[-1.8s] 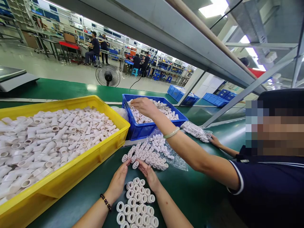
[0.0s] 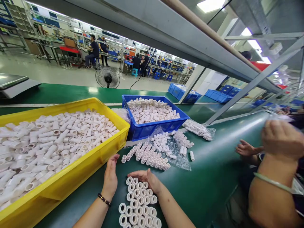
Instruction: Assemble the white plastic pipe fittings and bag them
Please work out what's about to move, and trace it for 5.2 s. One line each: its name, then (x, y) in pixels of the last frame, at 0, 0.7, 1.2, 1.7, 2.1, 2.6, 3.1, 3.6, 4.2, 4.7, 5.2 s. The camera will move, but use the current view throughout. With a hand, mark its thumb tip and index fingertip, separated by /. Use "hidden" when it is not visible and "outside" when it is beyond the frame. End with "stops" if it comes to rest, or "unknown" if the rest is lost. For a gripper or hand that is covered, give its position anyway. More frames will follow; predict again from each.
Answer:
pair of white pipe fittings: (126, 158) (133, 165) (140, 181) (138, 181) (138, 181) hidden hidden hidden hidden hidden hidden
pair of white pipe fittings: hidden (168, 167) (168, 167) (165, 171) (160, 184) (158, 190) stops
pair of white pipe fittings: hidden hidden hidden hidden hidden (156, 165) (152, 169) (148, 182) (148, 182) hidden hidden
pair of white pipe fittings: hidden hidden hidden hidden hidden hidden (145, 163) (145, 163) (144, 163) (142, 176) (143, 176)
left hand: (113, 161)/(118, 156) (121, 153)/(133, 157) (131, 163)/(145, 171) (131, 164)/(144, 171) (130, 163)/(143, 169) (130, 163)/(142, 167) (130, 162)/(143, 166) (131, 162)/(143, 167) (129, 161)/(139, 160) (131, 164)/(142, 166) (132, 165)/(143, 167)
right hand: (150, 165)/(130, 175) (155, 163)/(138, 170) (188, 170)/(179, 170) (179, 166)/(166, 166) (173, 171)/(157, 177) (173, 166)/(161, 164) (167, 165)/(154, 164) (167, 170)/(147, 178) (159, 161)/(146, 160) (162, 170)/(144, 171) (181, 158)/(168, 154)

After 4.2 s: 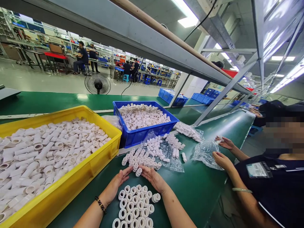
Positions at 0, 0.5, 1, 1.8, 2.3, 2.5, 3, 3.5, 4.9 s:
pair of white pipe fittings: (137, 170) (136, 184) (136, 184) hidden hidden hidden hidden hidden hidden
pair of white pipe fittings: hidden (157, 166) (157, 166) (152, 177) (148, 187) (148, 187) (148, 187) hidden hidden
pair of white pipe fittings: hidden hidden hidden hidden (148, 166) (148, 166) (147, 174) (145, 183) hidden
left hand: (122, 169)/(132, 167) (124, 173)/(135, 173) stops
right hand: (152, 166)/(139, 166) (155, 175)/(138, 179) (173, 160)/(160, 157) (166, 165)/(153, 169) (169, 161)/(159, 161) (163, 160)/(155, 156) (160, 165)/(150, 168) (164, 161)/(155, 161) (157, 163)/(146, 161)

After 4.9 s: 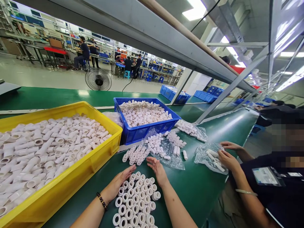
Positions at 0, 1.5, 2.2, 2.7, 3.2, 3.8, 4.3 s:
cluster of white pipe fittings: (136, 202) (135, 204) (133, 213) (132, 219) (132, 226) outside outside
left hand: (126, 170)/(135, 166) (124, 169)/(135, 167) (121, 167)/(135, 171) (118, 164)/(134, 172) (119, 164)/(134, 172) (116, 168)/(126, 164) (105, 225)/(117, 198)
right hand: (158, 160)/(147, 158) (154, 169)/(134, 172) (149, 174)/(130, 178) (145, 178)/(125, 183) (142, 183)/(135, 176) (129, 225)/outside (142, 227)/outside

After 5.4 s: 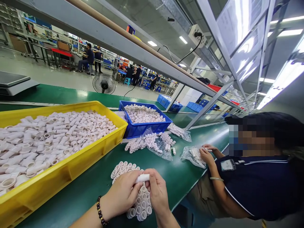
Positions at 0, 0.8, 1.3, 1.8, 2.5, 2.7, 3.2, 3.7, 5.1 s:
white plastic pipe fitting: (143, 178) (143, 176) (143, 173) (144, 176) (149, 171) (161, 174) (155, 187) stops
left hand: (141, 182)/(147, 179) (140, 182)/(145, 172) (138, 177)/(142, 167) (137, 181)/(141, 175) (114, 155)/(116, 151) (117, 157)/(119, 154) (116, 157)/(119, 154) (112, 186)/(117, 191) unknown
right hand: (151, 172)/(143, 175) (144, 178)/(143, 173) (150, 175)/(146, 171) (150, 179)/(148, 173) (153, 172)/(151, 169) (164, 174)/(162, 171) (156, 179)/(153, 177) (130, 191)/(126, 193) (120, 203)/(118, 201)

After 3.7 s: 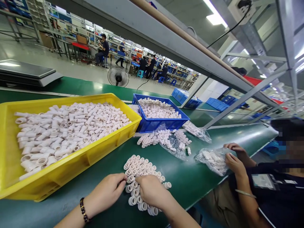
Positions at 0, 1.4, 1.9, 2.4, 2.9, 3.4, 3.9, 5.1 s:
cluster of white pipe fittings: (143, 175) (143, 175) (143, 175) (143, 175) (143, 175) (143, 175) (143, 175) (145, 186)
white plastic pipe fitting: hidden hidden hidden (134, 189) (140, 186) hidden hidden hidden
right hand: (143, 187)/(139, 188) (132, 195)/(130, 192) (133, 195)/(133, 190) (143, 188)/(143, 182) (145, 186)/(145, 184) (160, 177)/(158, 176) (178, 174)/(176, 174) unknown

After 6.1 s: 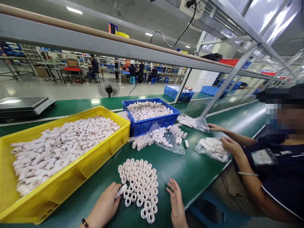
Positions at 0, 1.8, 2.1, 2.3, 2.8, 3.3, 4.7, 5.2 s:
cluster of white pipe fittings: (140, 186) (139, 185) (139, 184) (139, 182) (143, 171) stops
left hand: (117, 195)/(123, 189) (130, 218)/(120, 214) (133, 224)/(128, 207) (134, 215)/(128, 206) (131, 215)/(125, 211) (115, 200)/(110, 212) unknown
right hand: (173, 193)/(173, 180) (143, 222)/(158, 182) (142, 219)/(156, 185) (143, 219)/(157, 184) (147, 215)/(164, 191) (164, 187)/(165, 175) (124, 115)/(126, 112) (129, 110)/(130, 108)

